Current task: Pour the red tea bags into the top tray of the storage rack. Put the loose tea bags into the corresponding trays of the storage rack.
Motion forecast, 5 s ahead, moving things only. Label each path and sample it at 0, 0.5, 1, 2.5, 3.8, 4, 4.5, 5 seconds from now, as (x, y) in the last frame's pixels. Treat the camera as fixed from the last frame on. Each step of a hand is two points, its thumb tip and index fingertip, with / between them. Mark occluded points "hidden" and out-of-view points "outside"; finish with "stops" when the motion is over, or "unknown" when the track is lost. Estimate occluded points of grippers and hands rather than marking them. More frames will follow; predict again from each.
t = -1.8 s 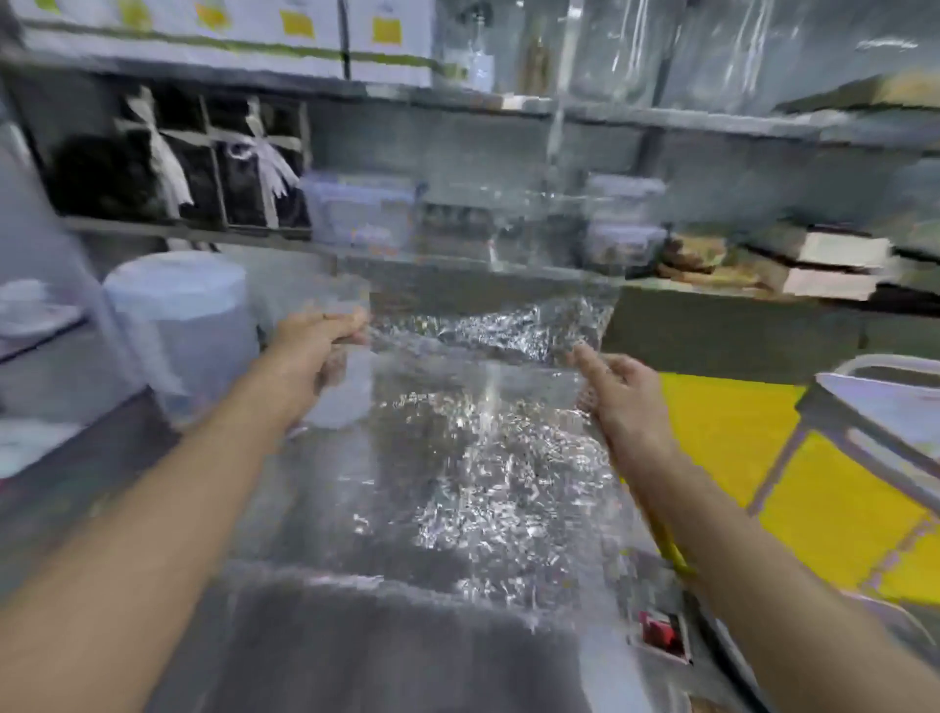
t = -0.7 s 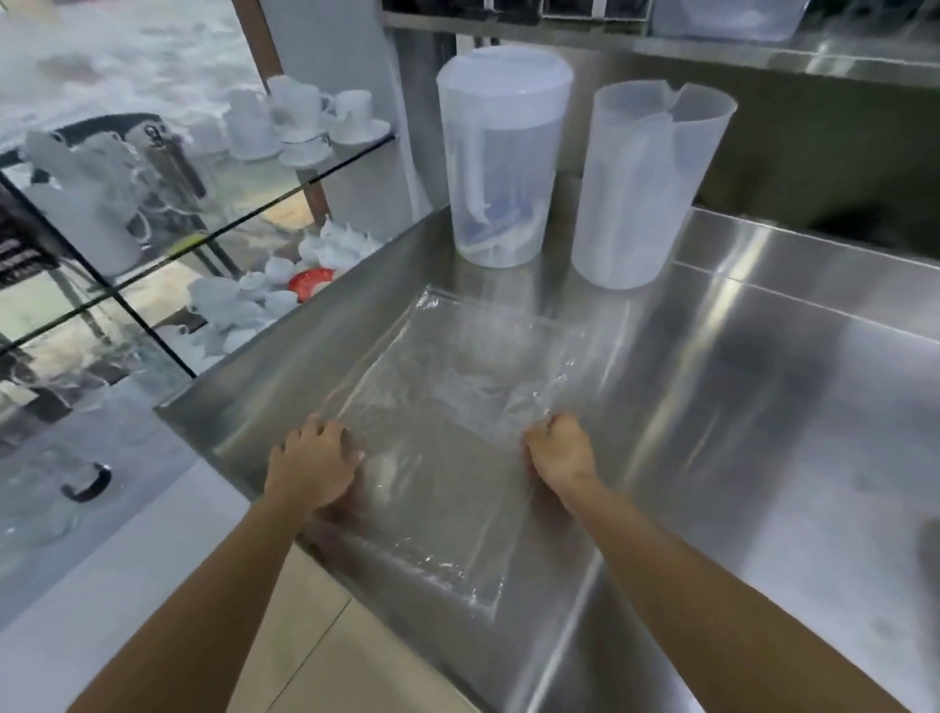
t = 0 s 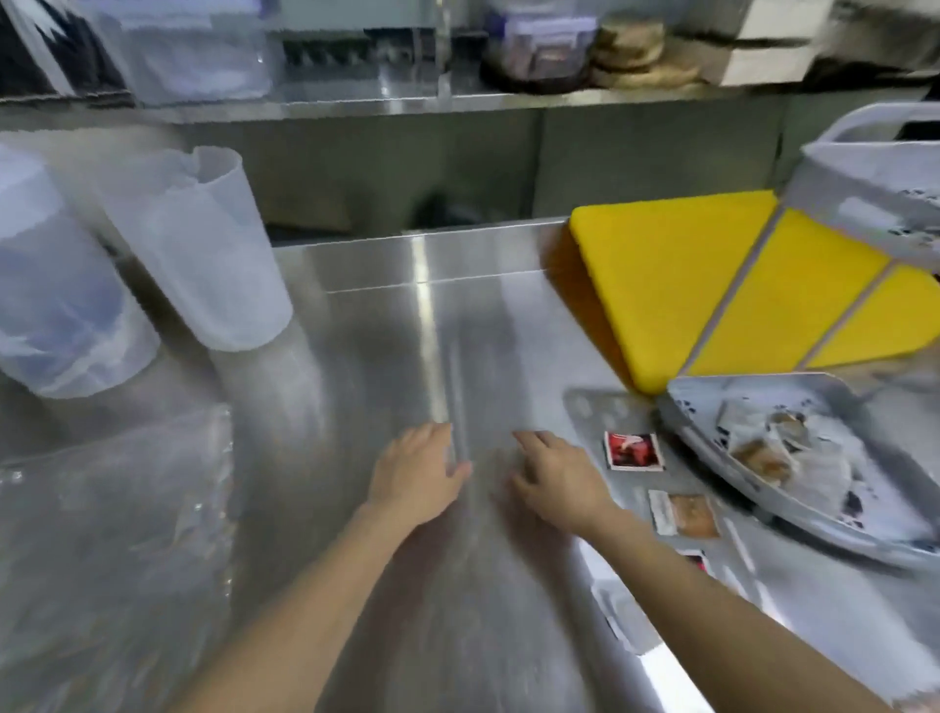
red tea bag: (693, 560) (661, 579) (658, 562) (674, 454) hidden hidden hidden hidden
red tea bag: (633, 450) (633, 450) (633, 450) (667, 414) hidden hidden hidden hidden
white tea bag: (624, 616) (624, 616) (624, 616) (624, 616) (617, 610) (666, 528) (667, 541) hidden
brown and white tea bag: (683, 515) (683, 515) (683, 515) (683, 515) (683, 515) (692, 497) hidden hidden
left hand: (470, 457)/(448, 416) (596, 496)/(570, 445) (585, 489)/(569, 443) (597, 475)/(581, 429) (606, 478)/(581, 430) stops
right hand: (510, 471)/(514, 425) (651, 544)/(659, 488) (649, 577)/(661, 526) (660, 421)/(671, 417) (634, 614)/(647, 601) (668, 532)/(684, 530) (682, 558)/(698, 540) (725, 511)/(722, 506)

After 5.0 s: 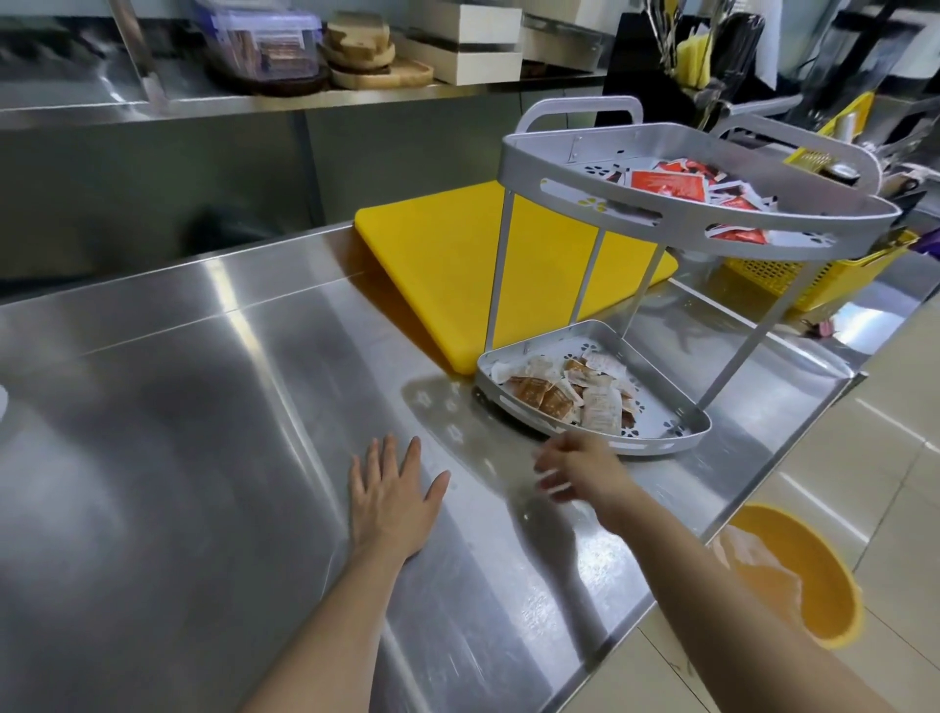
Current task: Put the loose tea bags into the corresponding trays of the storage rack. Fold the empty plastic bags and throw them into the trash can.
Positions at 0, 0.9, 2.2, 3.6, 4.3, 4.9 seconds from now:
clear plastic bag: hidden outside outside (367, 682) (404, 532) (493, 589)
left hand: (442, 467)/(412, 431) outside outside (227, 663)/(222, 664) (218, 572)/(222, 562) (161, 553)/(182, 535)
right hand: (542, 461)/(539, 458) outside (297, 600)/(301, 578) (441, 519)/(435, 518) (448, 450)/(431, 437) (455, 392)/(456, 404)

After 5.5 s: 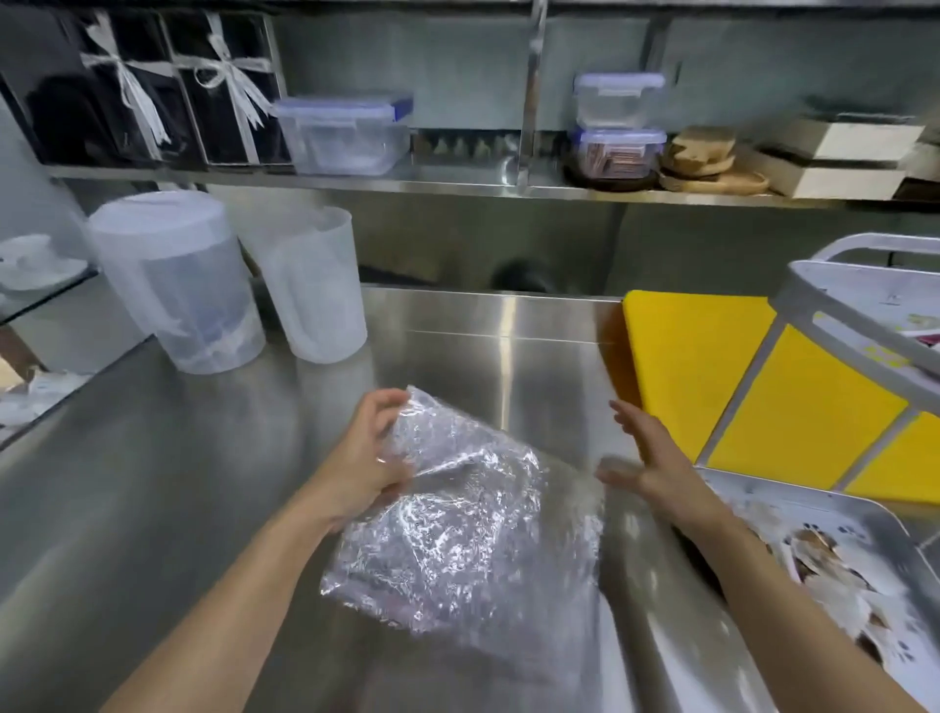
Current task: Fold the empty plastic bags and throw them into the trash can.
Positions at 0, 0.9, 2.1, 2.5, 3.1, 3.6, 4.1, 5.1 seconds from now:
clear plastic bag: (470, 529) (482, 489) (526, 542) (566, 563) (513, 482) (536, 509) (546, 547) (682, 705)
left hand: (421, 465)/(417, 399) (358, 414)/(441, 459) (411, 494)/(424, 488) (514, 531)/(526, 485) (496, 462)/(488, 449) (498, 492)/(501, 480) (475, 467)/(513, 484) (637, 699)/(630, 680)
right hand: (589, 472)/(603, 400) (534, 462)/(540, 452) (600, 464)/(585, 468) (537, 483)/(507, 433) (525, 501)/(535, 482) (563, 514)/(564, 518) (617, 538)/(587, 535) outside/(769, 703)

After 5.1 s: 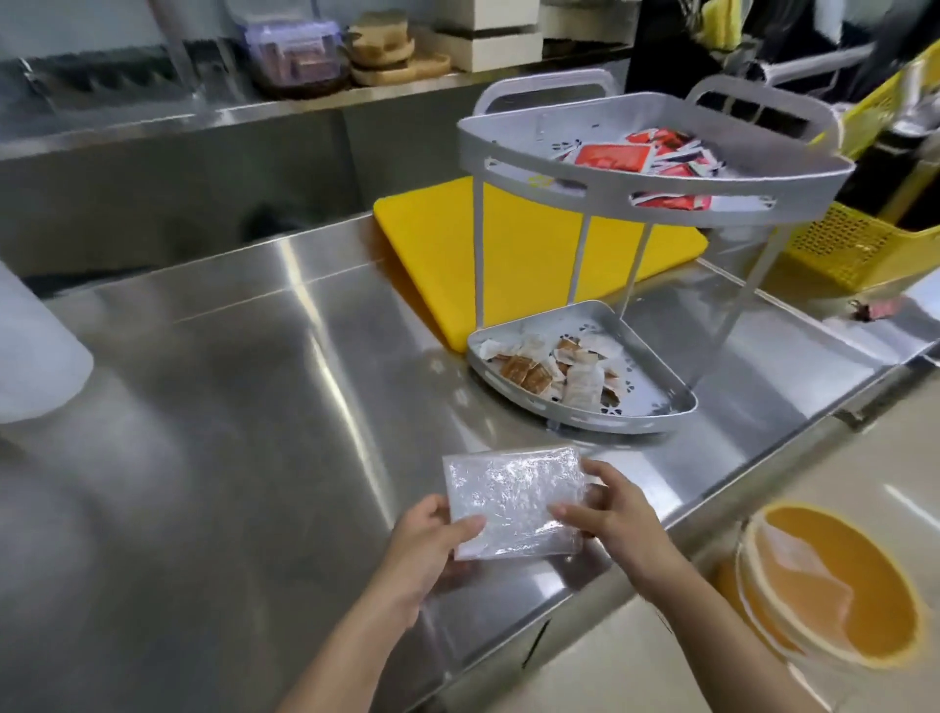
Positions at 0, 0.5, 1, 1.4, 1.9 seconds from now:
clear plastic bag: (514, 503) (835, 527) outside (912, 549) (779, 578)
left hand: (483, 520)/(476, 512) (804, 525)/(782, 511) (891, 548)/(891, 531) (896, 556)/(871, 532) (763, 575)/(755, 567)
right hand: (547, 511)/(565, 465) (873, 548)/(881, 518) outside (928, 565)/outside (787, 608)/(788, 603)

